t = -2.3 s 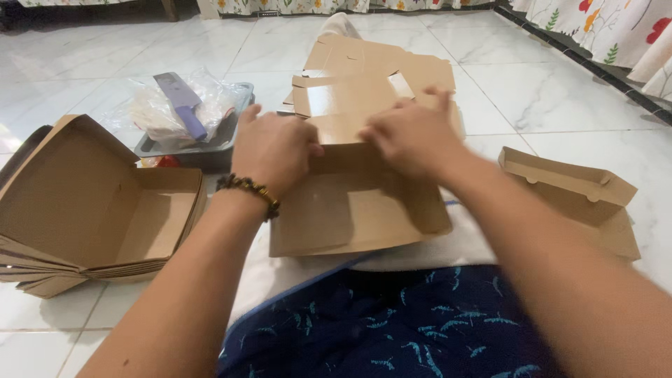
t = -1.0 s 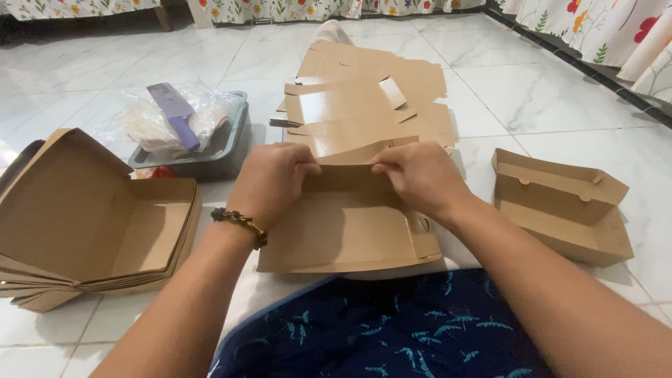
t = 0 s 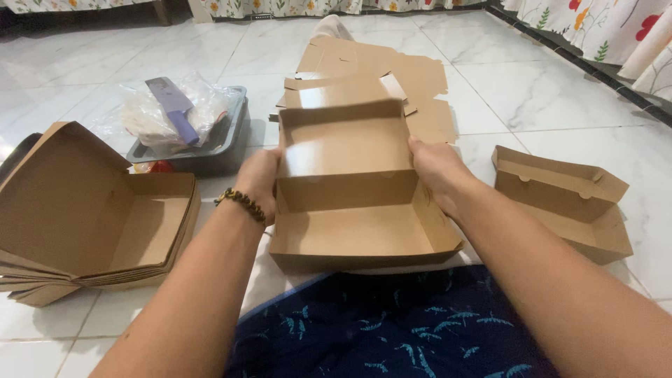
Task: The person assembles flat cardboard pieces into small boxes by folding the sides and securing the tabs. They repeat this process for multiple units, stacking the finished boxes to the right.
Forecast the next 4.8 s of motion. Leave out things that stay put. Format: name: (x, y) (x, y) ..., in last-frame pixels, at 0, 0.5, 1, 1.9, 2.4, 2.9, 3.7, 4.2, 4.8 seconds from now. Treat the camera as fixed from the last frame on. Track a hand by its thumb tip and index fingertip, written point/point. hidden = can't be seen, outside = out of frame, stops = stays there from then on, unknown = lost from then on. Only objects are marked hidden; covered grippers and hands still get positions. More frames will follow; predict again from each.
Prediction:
brown cardboard clamshell box: (355, 187) (350, 164) (489, 84) (564, 177) (561, 186) (551, 197) stops
die-cut cardboard box blank: (346, 90) (346, 90) (346, 90) (346, 90) (346, 90) (376, 129) (363, 118) (350, 137) (338, 140)
left hand: (280, 141)/(305, 153) (264, 124)/(274, 151) (340, 101)/(348, 115) (529, 262)/(507, 251) (454, 173)/(454, 169) (373, 177)/(365, 168) (344, 161)/(349, 160) (345, 187)/(348, 183) (357, 139)/(363, 138)
right hand: (412, 136)/(406, 149) (358, 258)/(350, 220) (486, 162)/(451, 157) (551, 234)/(534, 222) (502, 208)/(499, 191) (426, 163)/(432, 153) (424, 146)/(434, 144) (417, 153)/(411, 132) (399, 150)/(375, 139)

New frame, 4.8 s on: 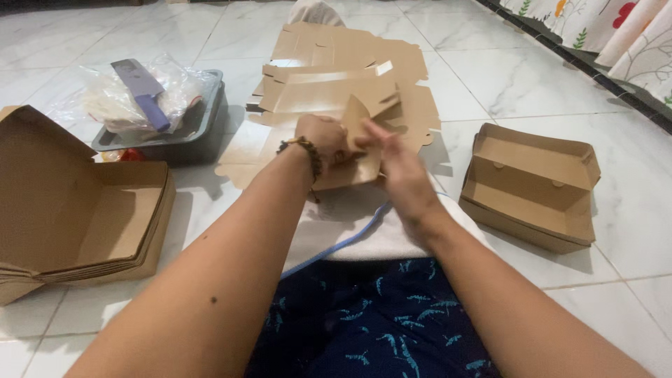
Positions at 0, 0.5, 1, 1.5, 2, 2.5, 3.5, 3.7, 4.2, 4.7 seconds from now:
die-cut cardboard box blank: (320, 126) (329, 104) (307, 74) (309, 77) (315, 80) (293, 79) (258, 82) (265, 92) (281, 93) (318, 102)
left hand: (344, 128)/(349, 127) (346, 132)/(343, 133) (340, 85)/(337, 94) (339, 134)/(336, 126) (346, 137)/(336, 137) (346, 127)/(337, 135) (339, 114)/(329, 122) (343, 123)/(336, 138) (344, 140)/(324, 142) (356, 151)/(349, 147)
right hand: (386, 139)/(361, 128) (374, 138)/(373, 145) (348, 109)/(350, 111) (344, 137)/(353, 140) (354, 139)/(364, 137) (372, 139)/(349, 170) (372, 143)/(361, 172) (376, 142)/(365, 173) (371, 130)/(368, 173) (380, 123)/(381, 117)

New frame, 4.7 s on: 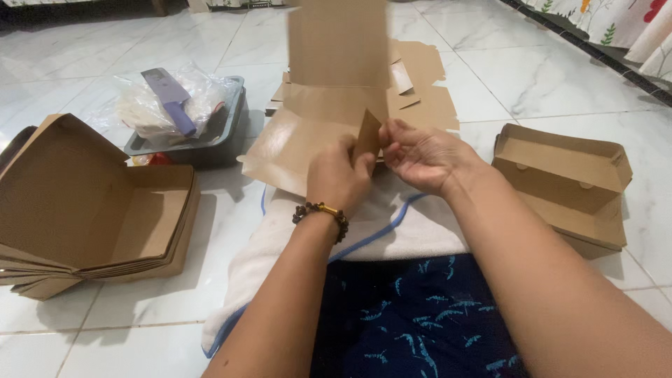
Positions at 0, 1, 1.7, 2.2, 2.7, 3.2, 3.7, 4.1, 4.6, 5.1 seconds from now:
die-cut cardboard box blank: (331, 105) (318, 96) (334, 96) (341, 92) (358, 98) (326, 69) (325, 128) (334, 120) (323, 99) (334, 101)
left hand: (369, 153)/(362, 148) (355, 141)/(350, 128) (347, 146)/(344, 143) (343, 136)/(341, 133) (312, 182)/(315, 150) (341, 121)/(334, 120) (425, 118)/(378, 92) (391, 118)/(377, 96) (347, 106)/(333, 89) (344, 119)/(332, 110)
right hand: (393, 124)/(393, 119) (375, 139)/(376, 134) (377, 145)/(370, 136) (375, 143)/(376, 149) (389, 137)/(390, 140) (345, 162)/(361, 115) (375, 149)/(378, 144) (375, 156)/(376, 145) (350, 176)/(359, 139) (372, 152)/(371, 148)

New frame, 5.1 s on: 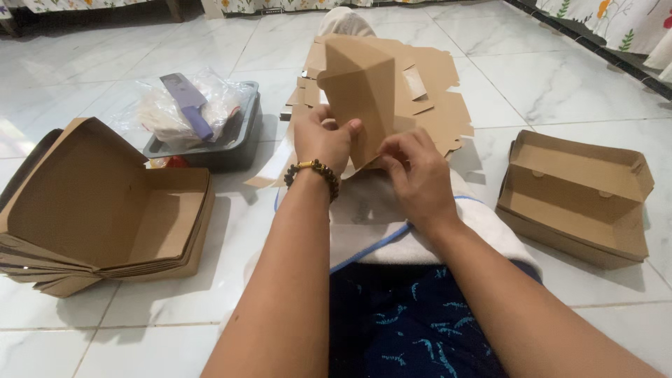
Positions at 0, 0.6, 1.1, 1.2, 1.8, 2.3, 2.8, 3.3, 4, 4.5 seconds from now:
die-cut cardboard box blank: (349, 105) (365, 95) (367, 88) (369, 88) (371, 98) (379, 97) (366, 112) (359, 124) (340, 112) (325, 139)
left hand: (358, 123)/(345, 114) (367, 126)/(357, 105) (375, 123)/(371, 96) (377, 125)/(377, 101) (381, 135)/(374, 119) (398, 127)/(390, 128) (405, 122)/(392, 131) (399, 137)/(383, 148) (393, 147)/(400, 129) (389, 166)/(395, 156)
right hand: (386, 156)/(384, 152) (389, 145)/(391, 142) (401, 129)/(405, 130) (403, 128)/(410, 129) (395, 133)/(411, 137) (412, 127)/(421, 125) (425, 132)/(403, 156) (421, 138)/(402, 166) (440, 118)/(407, 153) (424, 125)/(388, 171)

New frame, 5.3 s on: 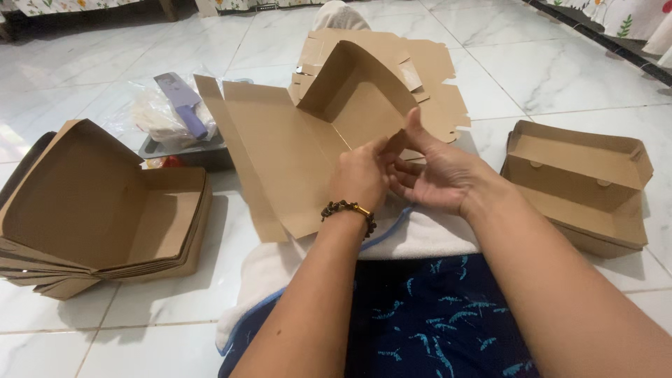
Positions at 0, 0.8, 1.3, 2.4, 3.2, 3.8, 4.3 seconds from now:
die-cut cardboard box blank: (320, 139) (312, 137) (327, 127) (321, 139) (321, 126) (315, 131) (311, 131)
left hand: (386, 159)/(391, 146) (388, 163)/(390, 160) (373, 161)/(376, 157) (374, 140)/(370, 134) (372, 139)/(366, 136) (368, 138)/(362, 132) (364, 141)/(353, 141)
right hand: (417, 114)/(395, 140) (406, 132)/(390, 139) (434, 127)/(422, 143) (386, 150)/(399, 112) (386, 138)/(401, 108) (393, 124)/(390, 113) (386, 132)/(390, 129)

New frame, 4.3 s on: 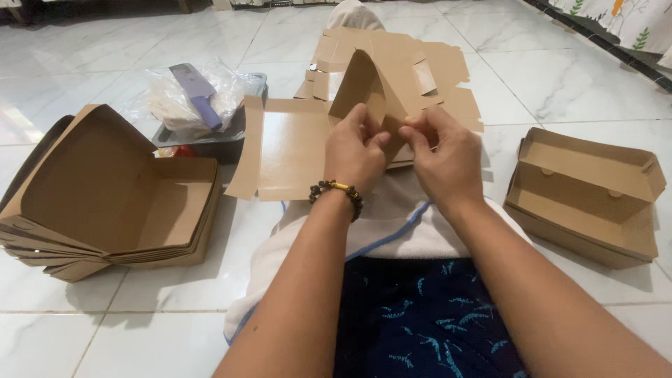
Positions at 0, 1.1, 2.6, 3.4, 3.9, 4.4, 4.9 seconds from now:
die-cut cardboard box blank: (331, 124) (330, 123) (381, 106) (388, 106) (398, 108) (395, 108) (388, 101)
left hand: (383, 136)/(372, 136) (388, 129)/(385, 130) (362, 138)/(347, 112) (311, 113)/(286, 103) (387, 190)/(377, 152) (400, 157)/(394, 162) (405, 153)/(389, 157)
right hand: (406, 129)/(411, 126) (406, 130)/(400, 117) (408, 127)/(443, 119) (439, 119)/(493, 113) (426, 149)/(426, 144) (409, 159)/(402, 150) (426, 152)/(428, 152)

